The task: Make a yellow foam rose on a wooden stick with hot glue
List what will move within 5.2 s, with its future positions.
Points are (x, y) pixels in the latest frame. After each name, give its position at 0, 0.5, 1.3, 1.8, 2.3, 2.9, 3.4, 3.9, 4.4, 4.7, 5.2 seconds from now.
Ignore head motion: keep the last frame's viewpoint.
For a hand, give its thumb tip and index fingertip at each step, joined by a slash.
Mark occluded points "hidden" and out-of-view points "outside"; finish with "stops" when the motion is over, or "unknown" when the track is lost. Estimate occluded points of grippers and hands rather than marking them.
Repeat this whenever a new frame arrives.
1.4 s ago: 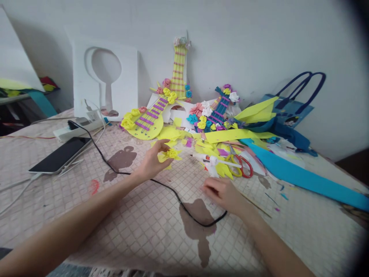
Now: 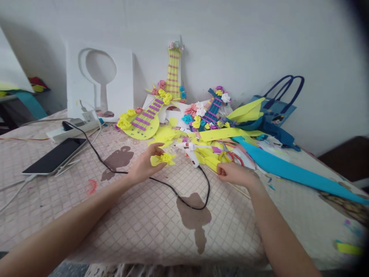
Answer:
yellow foam rose: (164, 159) (166, 162) (175, 172) stops
left hand: (165, 162)/(164, 145) (167, 166)/(168, 148) (172, 177)/(177, 158) (173, 178)/(178, 159) (174, 181)/(180, 161) (176, 181)/(180, 161) (175, 181)/(179, 159) (175, 179)/(179, 159) (171, 176)/(176, 155) stops
right hand: (223, 175)/(222, 176) (217, 162)/(213, 162) (213, 165)/(216, 171) (195, 171)/(194, 168) (180, 184)/(179, 164) (182, 182)/(178, 166) (181, 183)/(178, 166) (181, 181)/(178, 166) (192, 168)/(190, 167) (195, 166)/(194, 169) (187, 174)/(185, 166)

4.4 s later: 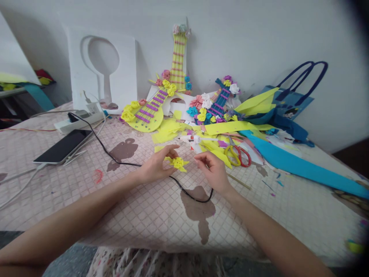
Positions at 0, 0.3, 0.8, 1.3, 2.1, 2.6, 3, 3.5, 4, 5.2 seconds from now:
thin wooden stick: (230, 175) (230, 175) (230, 175) (225, 173) (217, 170) (206, 171) (205, 172) (204, 172) stops
left hand: (175, 168)/(180, 148) (175, 170)/(181, 149) (176, 171)/(183, 149) (175, 171)/(181, 151) (176, 172)/(185, 156) (175, 174)/(184, 157) (176, 173)/(184, 159) (169, 171)/(185, 159) (177, 172)/(184, 164) (178, 174)/(179, 173)
right hand: (197, 161)/(195, 160) (200, 159)/(199, 162) (191, 167)/(190, 159) (216, 165)/(217, 166) (210, 168)/(207, 169) (201, 172)/(198, 172) (199, 175)/(196, 176) (197, 174)/(195, 175) (196, 175)/(194, 176) (194, 176)/(192, 177)

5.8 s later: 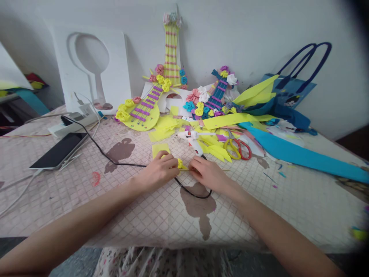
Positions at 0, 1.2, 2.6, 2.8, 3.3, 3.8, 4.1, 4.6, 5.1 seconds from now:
right hand: (193, 171)/(191, 172) (191, 170)/(189, 171) (180, 171)/(180, 171) stops

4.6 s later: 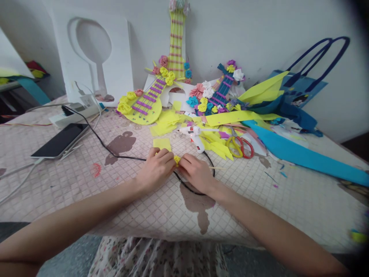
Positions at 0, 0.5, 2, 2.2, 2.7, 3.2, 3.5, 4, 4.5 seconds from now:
white hot glue gun: (194, 132) (194, 132) (194, 132) (194, 132) (194, 132) (195, 132) (205, 148) (199, 157) (198, 156)
thin wooden stick: (194, 165) (194, 165) (200, 166) (215, 163) (225, 163) hidden hidden hidden hidden
left hand: (176, 164)/(172, 168) (177, 164)/(172, 168) (175, 161)/(172, 165) (173, 159)/(171, 163) (173, 159)/(170, 163) (172, 159)/(170, 162) stops
right hand: (179, 167)/(180, 168) (179, 167)/(180, 169) (194, 165)/(194, 169) (213, 163)/(214, 165) (210, 146)/(213, 143) (194, 143)/(196, 144) (204, 160)/(202, 160) (202, 171)/(200, 172) (201, 170)/(203, 175)

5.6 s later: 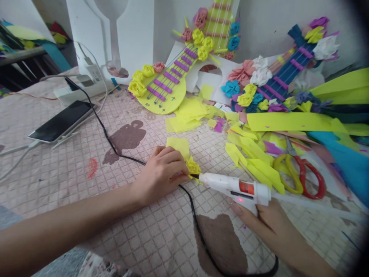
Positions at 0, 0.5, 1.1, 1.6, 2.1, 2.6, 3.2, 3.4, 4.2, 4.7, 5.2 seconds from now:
white hot glue gun: (240, 190) (242, 189) (251, 175) (245, 167) (245, 166) (247, 168) (242, 182) (239, 185) (243, 188) (238, 187) (239, 178)
left hand: (191, 175)/(188, 176) (191, 175)/(188, 174) (190, 174)/(187, 174) (191, 174)/(187, 163) (191, 174)/(189, 160) (192, 174)/(190, 159) (191, 174)/(191, 159) (191, 175)/(190, 159) (191, 174)/(190, 159) (191, 175)/(191, 159) (192, 175)/(190, 155)
right hand: (234, 205)/(226, 203) (234, 204)/(223, 191) (241, 187)/(238, 182) (236, 179)/(239, 176) (237, 179)/(238, 171) (238, 178)/(239, 168) (234, 193)/(229, 175) (232, 196)/(228, 181) (236, 198)/(231, 178) (234, 201)/(228, 184) (233, 190)/(227, 170)

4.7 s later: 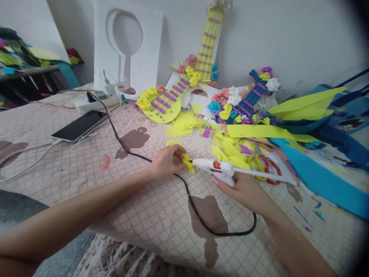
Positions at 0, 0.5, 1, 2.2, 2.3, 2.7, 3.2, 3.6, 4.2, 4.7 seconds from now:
white hot glue gun: (217, 168) (217, 161) (215, 161) (223, 152) (222, 159) (220, 165) (217, 165) (229, 153) (221, 153) (221, 154)
right hand: (217, 181)/(213, 172) (215, 173)/(212, 162) (214, 173)/(210, 164) (218, 163)/(218, 161) (218, 170)/(216, 165) (218, 177)/(215, 172) (217, 178)/(214, 173) (222, 165)/(222, 163) (219, 164)/(220, 158) (232, 172)/(231, 166)

